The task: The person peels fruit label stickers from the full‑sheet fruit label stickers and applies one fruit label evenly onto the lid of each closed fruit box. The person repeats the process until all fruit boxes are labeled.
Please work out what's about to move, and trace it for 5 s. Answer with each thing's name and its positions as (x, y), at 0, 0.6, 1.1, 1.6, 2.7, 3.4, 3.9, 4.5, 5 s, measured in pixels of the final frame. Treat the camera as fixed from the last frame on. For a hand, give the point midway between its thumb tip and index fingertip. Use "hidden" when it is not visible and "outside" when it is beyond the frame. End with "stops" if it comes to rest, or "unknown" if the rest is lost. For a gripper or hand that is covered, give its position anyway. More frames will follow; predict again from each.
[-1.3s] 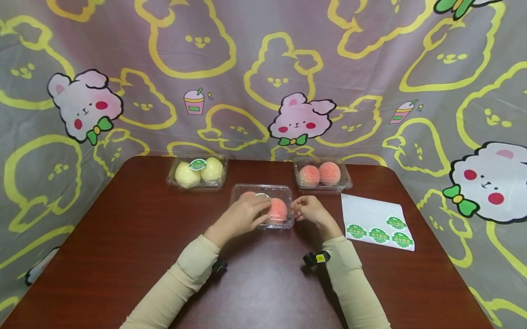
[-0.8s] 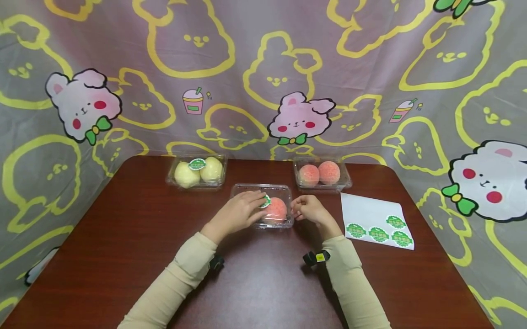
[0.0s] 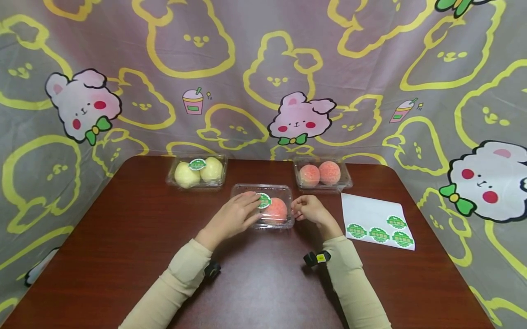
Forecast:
clear plastic box of two peaches: (262, 207) (262, 206) (261, 206) (262, 206) (261, 206) (261, 202) (261, 197) stops
left hand: (262, 209) (259, 212) (252, 207) (243, 200) (228, 208) (229, 208) (230, 202) (230, 212) (231, 210)

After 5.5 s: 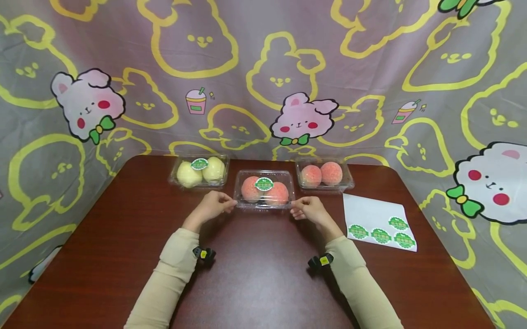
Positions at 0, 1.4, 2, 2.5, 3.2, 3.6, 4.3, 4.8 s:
clear plastic box of two peaches: (264, 190) (264, 178) (263, 174) stops
left hand: (234, 204) (235, 190) (236, 185) (236, 183) (244, 187) (254, 192) (270, 203) (283, 204)
right hand: (292, 205) (288, 192) (286, 187) (286, 185) (287, 189) (287, 191) (298, 189) (312, 186)

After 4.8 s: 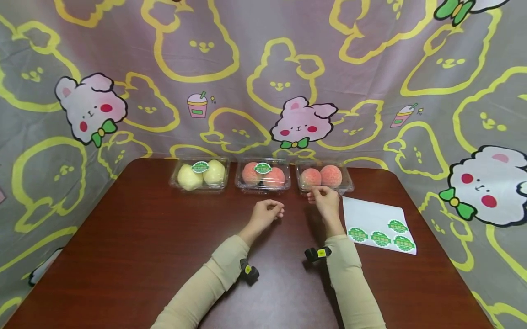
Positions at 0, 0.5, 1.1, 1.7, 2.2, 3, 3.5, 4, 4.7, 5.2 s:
clear plastic box of two peaches: (324, 177) (324, 177) (324, 177) (324, 177) (323, 177) (322, 178) (319, 182) (320, 185) stops
left hand: (283, 207) (291, 201) (298, 198) (301, 194) (302, 192) (301, 189) (298, 191) (297, 196) (296, 192) (294, 196)
right hand: (312, 188) (325, 188) (339, 190) (349, 192) (353, 189) (349, 188) (348, 194) (347, 200) (351, 193) (350, 199)

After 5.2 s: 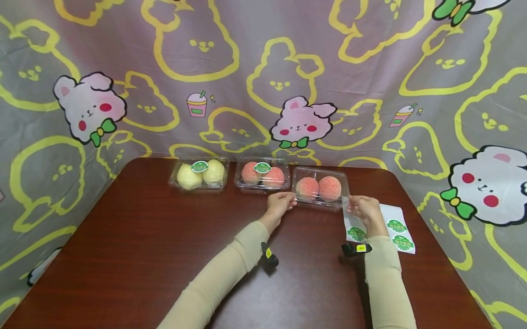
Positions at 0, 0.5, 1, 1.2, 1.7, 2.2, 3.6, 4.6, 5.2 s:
clear plastic box of two peaches: (319, 189) (320, 195) (320, 199) (320, 199) (319, 199) (319, 203) (318, 213) (310, 215) (304, 216)
left hand: (294, 195) (292, 201) (292, 201) (292, 198) (292, 199) (291, 203) (290, 211) (280, 214) (274, 214)
right hand: (349, 199) (350, 206) (351, 207) (351, 202) (351, 203) (349, 207) (348, 215) (339, 216) (333, 216)

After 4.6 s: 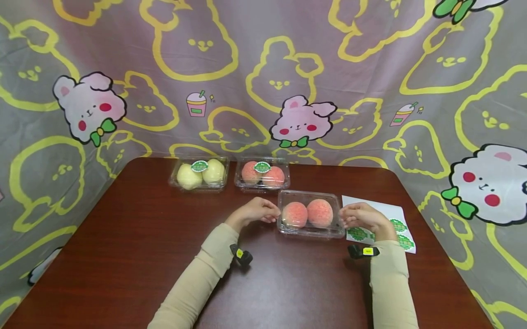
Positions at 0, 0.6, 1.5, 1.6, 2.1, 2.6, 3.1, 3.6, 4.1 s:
clear plastic box of two peaches: (310, 215) (304, 216) (293, 216) (291, 216) (285, 216) (278, 215) (274, 214) (267, 213) (266, 213)
left hand: (280, 214) (273, 214) (262, 215) (261, 215) (254, 215) (247, 214) (242, 214) (235, 214) (234, 213)
right hand: (340, 215) (333, 215) (323, 215) (322, 215) (316, 216) (308, 214) (304, 213) (297, 212) (299, 211)

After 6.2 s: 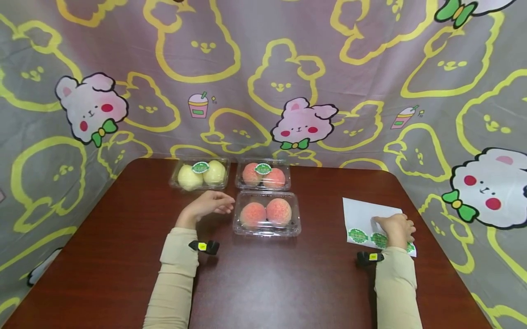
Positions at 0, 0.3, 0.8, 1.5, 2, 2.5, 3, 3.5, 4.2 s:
white sheet of green fruit labels: (377, 226) (377, 226) (371, 223) (362, 217) (357, 208) (349, 197) (336, 187) (321, 180) (299, 179)
left hand: (232, 203) (231, 203) (231, 203) (231, 202) (231, 202) (230, 197) (229, 190) (234, 185) (238, 183)
right hand: (390, 221) (389, 223) (391, 224) (393, 214) (382, 203) (374, 191) (362, 181) (352, 175) (329, 173)

